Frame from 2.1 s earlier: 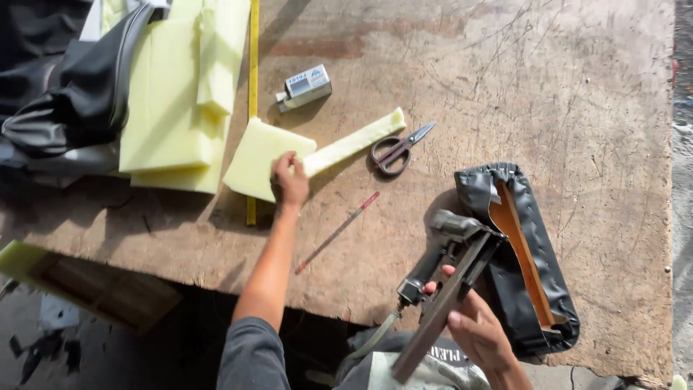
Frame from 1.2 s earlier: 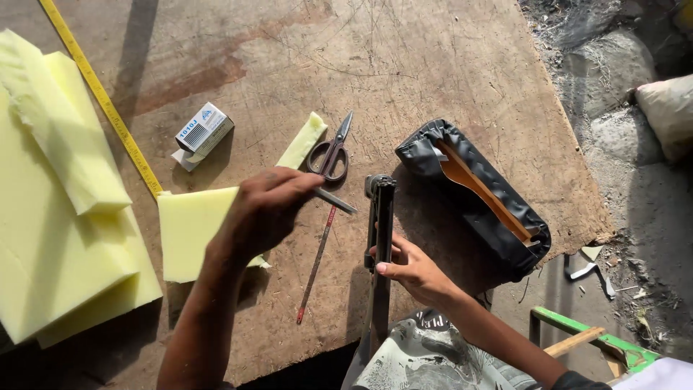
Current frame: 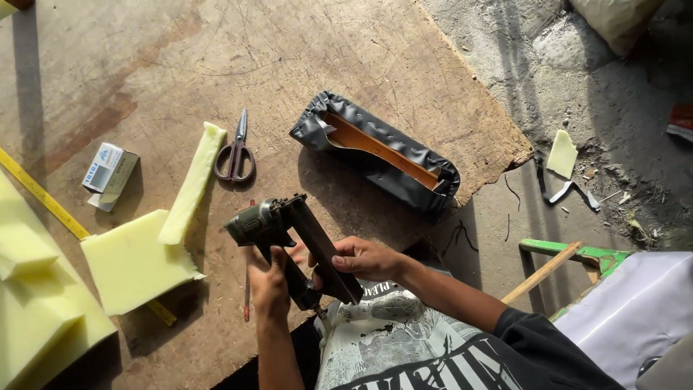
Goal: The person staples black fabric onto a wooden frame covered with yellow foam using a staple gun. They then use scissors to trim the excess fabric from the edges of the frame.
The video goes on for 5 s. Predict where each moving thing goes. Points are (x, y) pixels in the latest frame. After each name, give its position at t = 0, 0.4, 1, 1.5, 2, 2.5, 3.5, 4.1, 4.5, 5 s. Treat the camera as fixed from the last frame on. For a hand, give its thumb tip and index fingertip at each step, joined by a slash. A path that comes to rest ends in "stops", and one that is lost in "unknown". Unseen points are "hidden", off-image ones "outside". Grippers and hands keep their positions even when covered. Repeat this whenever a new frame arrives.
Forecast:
pneumatic staple gun: (287, 244) (333, 236) (380, 239) (410, 254) (421, 265) (338, 237) (313, 248) (313, 248) (328, 240) (334, 213)
wooden frame covered in black fabric: (376, 154) (375, 148) (372, 149) (370, 148) (372, 149) (379, 160) (404, 185) (405, 202) (424, 179) (428, 187)
left hand: (281, 239)/(254, 223) (359, 244)/(355, 252) (407, 246)/(407, 249) (437, 253)/(433, 256) (446, 260)/(431, 252) (333, 220)/(313, 209) (349, 166)/(352, 179) (353, 184)/(349, 185) (358, 247)/(317, 227) (350, 210)/(354, 217)
right hand: (321, 255)/(325, 275) (405, 181)/(420, 177) (408, 170)/(421, 176) (421, 185)/(429, 181) (422, 184)/(429, 177) (377, 183)/(372, 166) (369, 172)/(390, 178) (368, 184)/(384, 196) (376, 158)/(390, 167) (364, 173)/(378, 176)

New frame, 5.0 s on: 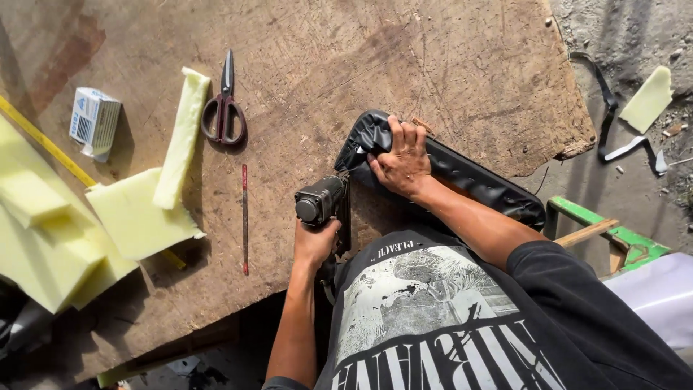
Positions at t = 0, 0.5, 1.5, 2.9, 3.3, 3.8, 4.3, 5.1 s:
pneumatic staple gun: (324, 211) (343, 211) (289, 220) (276, 213) stops
wooden frame covered in black fabric: (442, 179) (443, 174) (447, 185) (442, 185) (450, 190) (459, 179) (463, 176) (478, 191)
scissors with maroon handles: (225, 102) (225, 102) (225, 102) (317, 238) (330, 250) (343, 237) (353, 229) (401, 213)
left hand: (339, 217)/(341, 229) (357, 225)/(355, 221) (310, 238)/(285, 220) (306, 252)/(307, 225) (316, 260)/(320, 236) (322, 241)/(330, 226) (342, 226)/(347, 214) (367, 224)/(361, 213)
right hand: (367, 158)/(384, 160) (365, 157)/(383, 161) (366, 193)/(372, 184) (373, 231)/(372, 232) (368, 241)/(360, 238) (368, 237)/(359, 234) (360, 229)/(358, 224) (376, 235)/(383, 249)

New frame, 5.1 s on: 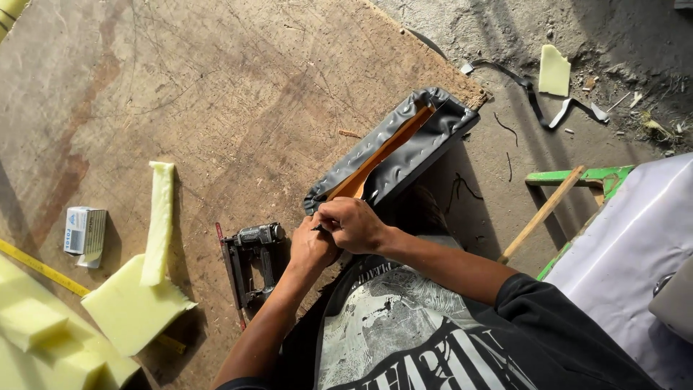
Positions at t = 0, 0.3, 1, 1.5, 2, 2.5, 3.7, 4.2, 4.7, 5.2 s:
wooden frame covered in black fabric: (390, 152) (390, 155) (390, 155) (345, 174) (330, 156) (330, 156) (330, 156) (326, 167) stops
scissors with maroon handles: (356, 210) (370, 197) (436, 167) (340, 209) (431, 262) (454, 227) (427, 226) (410, 240) (403, 230) (385, 257)
wide black fabric offcut strip: (323, 224) (325, 237) (390, 61) (380, 83) (378, 127) (389, 122) (389, 114) (385, 105) stops
left hand: (337, 237)/(329, 230) (363, 218)/(356, 212) (431, 185)/(428, 182) (359, 204)/(337, 207) (465, 253)/(455, 243) (480, 216)/(472, 203) (449, 213)/(449, 210) (427, 227)/(433, 234) (425, 225)/(430, 220) (395, 276)/(377, 268)
right hand: (327, 223)/(333, 229) (328, 225)/(340, 232) (422, 56)/(430, 16) (434, 166)/(452, 140) (411, 215)/(406, 193) (431, 196)/(414, 179) (413, 195)/(416, 193) (397, 183)/(398, 183) (385, 192)/(376, 193) (397, 202)/(378, 188)

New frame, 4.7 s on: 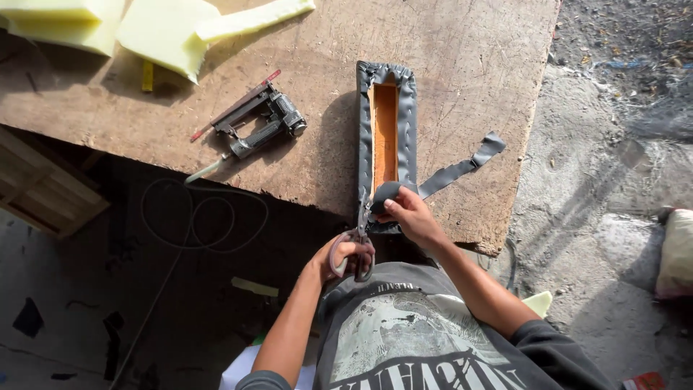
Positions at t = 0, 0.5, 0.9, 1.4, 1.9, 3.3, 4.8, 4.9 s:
scissors with maroon handles: (361, 231) (327, 228) (345, 224) (339, 239) (342, 245) (386, 189) (375, 221) (387, 238)
wide black fabric offcut strip: (446, 177) (466, 168) stops
thin black fabric offcut with white backing: hidden hidden hidden hidden (341, 232) (368, 250) (432, 152) (432, 152)
left hand: (371, 249)/(375, 252) (310, 246)/(310, 227) (330, 221)/(334, 214) (327, 242)/(328, 240) (337, 248)/(334, 242) (376, 256)/(369, 252) (396, 221)/(372, 219) (412, 238)/(389, 234)
right hand: (384, 202)/(379, 194) (377, 218)/(381, 197) (371, 220)/(366, 224) (354, 229)/(350, 230) (346, 248)/(340, 247) (381, 249)/(373, 251) (451, 212)/(447, 189) (443, 213)/(435, 197)

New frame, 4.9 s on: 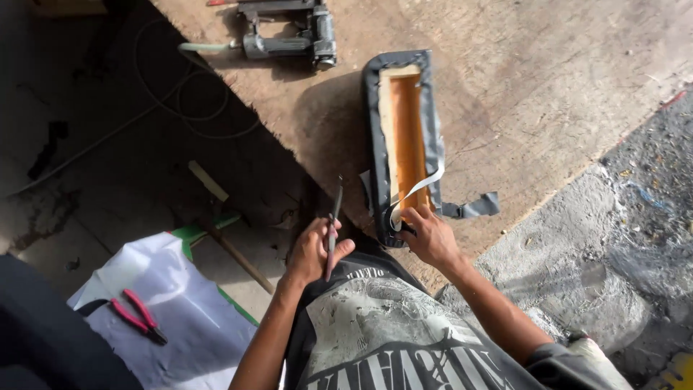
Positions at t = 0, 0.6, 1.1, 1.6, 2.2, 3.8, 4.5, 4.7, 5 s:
wooden frame covered in black fabric: (404, 146) (389, 139) (399, 151) (398, 157) (393, 159) (393, 159) (406, 124) (399, 120) (459, 187)
scissors with maroon handles: (332, 230) (298, 238) (316, 199) (326, 217) (329, 229) (254, 154) outside stops
thin black fabric offcut with white backing: (424, 182) (375, 195) (363, 204) (383, 196) (396, 193) (444, 286) hidden hidden hidden
left hand: (354, 244)/(337, 227) (280, 237)/(283, 228) (304, 183)/(311, 176) (315, 204)/(316, 201) (309, 234)/(312, 219) (276, 163)/(255, 165) (362, 150)/(367, 120) (372, 167)/(363, 106) (408, 198)/(408, 146)
right hand: (399, 237)/(402, 218) (356, 222)/(354, 214) (355, 225)/(351, 224) (346, 229)/(342, 226) (341, 227)/(337, 224) (471, 300)/(469, 310) (394, 170)/(398, 170) (393, 173)/(379, 163) (435, 223)/(419, 205)

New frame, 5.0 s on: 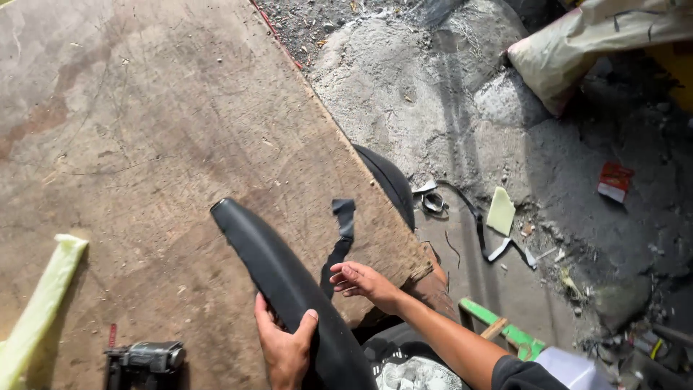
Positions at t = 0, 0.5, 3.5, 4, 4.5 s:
wooden frame covered in black fabric: (290, 292) (469, 162) hidden hidden hidden
left hand: (311, 310)/(263, 292) (466, 241)/(433, 230) unknown
right hand: (346, 269)/(331, 271) (466, 168)/(459, 163) unknown

